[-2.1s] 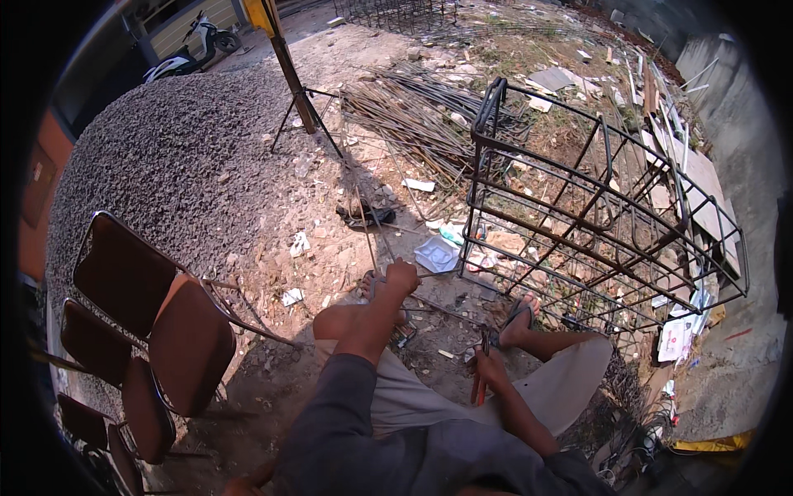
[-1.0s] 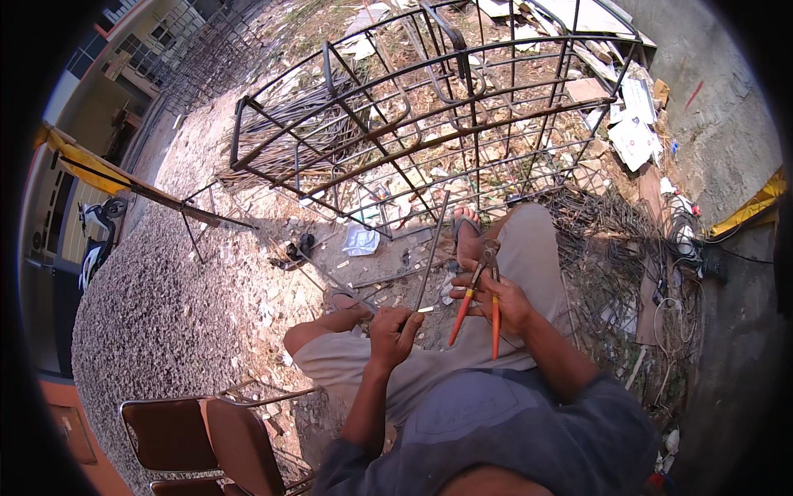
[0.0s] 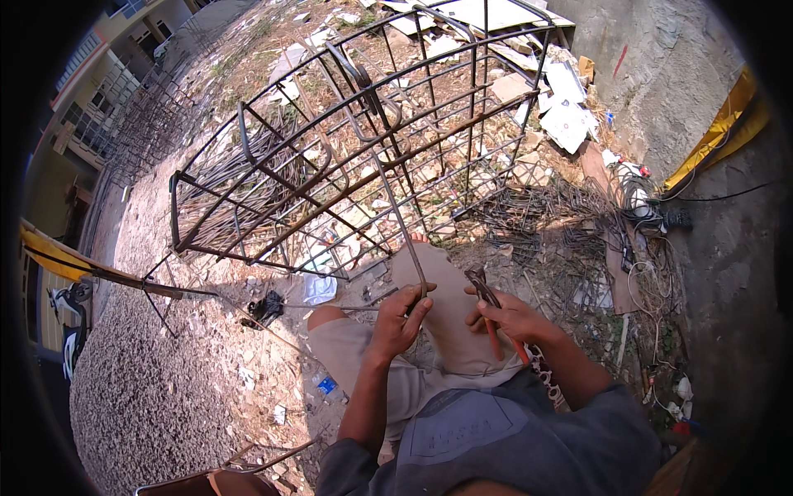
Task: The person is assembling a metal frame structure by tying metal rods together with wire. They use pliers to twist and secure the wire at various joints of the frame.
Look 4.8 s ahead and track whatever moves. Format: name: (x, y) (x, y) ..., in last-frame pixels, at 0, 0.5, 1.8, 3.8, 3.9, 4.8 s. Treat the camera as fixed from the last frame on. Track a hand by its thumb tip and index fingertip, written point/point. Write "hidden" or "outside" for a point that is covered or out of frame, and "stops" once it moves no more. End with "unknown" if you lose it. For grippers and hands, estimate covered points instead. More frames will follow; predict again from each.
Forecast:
orange-handled pliers: (492, 312) (506, 297) (520, 313) (520, 303) (520, 303) (530, 294)
bent steel rebar rod: (419, 273) (465, 303) (472, 324) (479, 288) (479, 288) (478, 299)
left hand: (433, 304)/(435, 290) (462, 321)/(461, 312) (465, 337)/(464, 324) (462, 283)/(446, 254) (462, 275)/(449, 247) (485, 313)/(462, 280)
right hand: (478, 301)/(468, 298) (500, 305)/(493, 291) (502, 322)/(510, 327) (548, 335)/(532, 293) (548, 334)/(532, 293) (525, 305)/(523, 292)

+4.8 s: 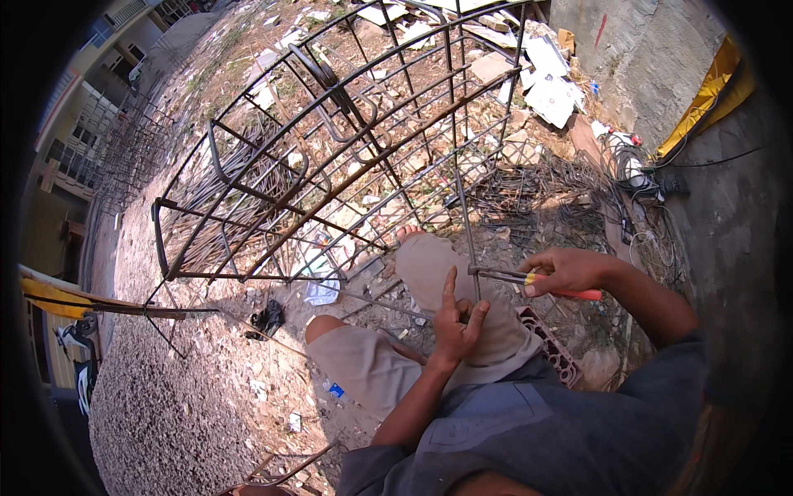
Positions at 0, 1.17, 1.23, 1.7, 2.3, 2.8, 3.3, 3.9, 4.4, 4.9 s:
orange-handled pliers: (530, 281) (520, 220) (524, 213) (517, 224) (512, 249) (507, 269) stops
bent steel rebar rod: (477, 291) (477, 301) (481, 302) (475, 298) (433, 320) (428, 356) (511, 394) (435, 317) (416, 316) (448, 252)
left hand: (486, 305)/(459, 273) (487, 329)/(475, 307) (488, 330)/(477, 309) (487, 327)/(474, 303) (374, 299)/(363, 301) (391, 313)/(385, 312) (397, 329)/(390, 327) (331, 317)/(342, 317) (315, 328)/(336, 321) (523, 281)/(532, 284)
right hand: (525, 294)/(523, 279) (528, 229)/(514, 214) (529, 221)/(517, 206) (517, 230)/(529, 224) (402, 274)/(404, 316) (395, 381)/(421, 387) (492, 412)/(496, 404) (491, 151)/(461, 168) (542, 173)/(523, 176) (646, 272)/(636, 271)

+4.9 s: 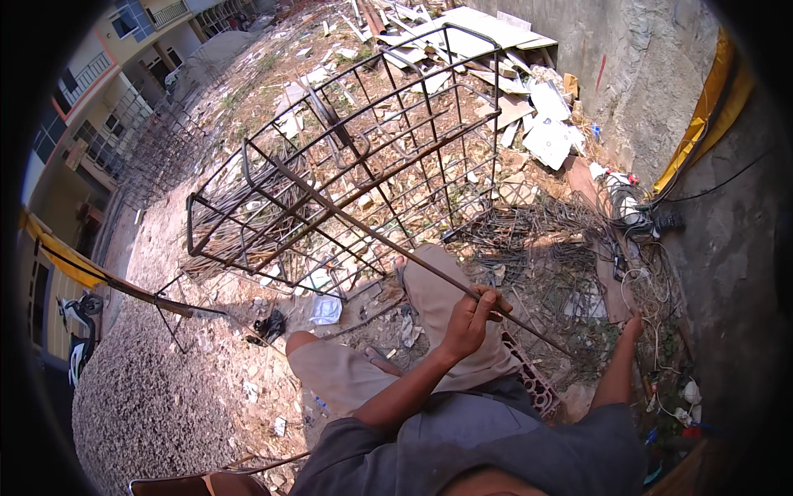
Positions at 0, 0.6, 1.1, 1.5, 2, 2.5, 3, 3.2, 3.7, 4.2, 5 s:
bent steel rebar rod: (440, 275) (484, 223) (450, 185) (424, 130) (417, 135) (425, 128) (407, 133) (414, 128) (406, 129) stops
left hand: (488, 294)/(500, 299) (466, 186)/(479, 192) (478, 215)/(452, 178) (426, 130)/(419, 117) (416, 134)/(402, 133) (430, 121)/(402, 118) (408, 118)/(403, 123) (410, 121)/(410, 121) (401, 117)/(380, 104) (400, 119)/(403, 111) (395, 115)/(398, 115)
right hand: (640, 308)/(630, 308) (659, 316)/(648, 312) (576, 157)/(562, 150) (506, 97)/(494, 93) (481, 92)/(476, 93) (492, 87)/(486, 91) (479, 90)/(476, 91) (488, 95)/(484, 99) (484, 91)/(479, 90) (478, 89)/(475, 90) (477, 96)/(443, 100)

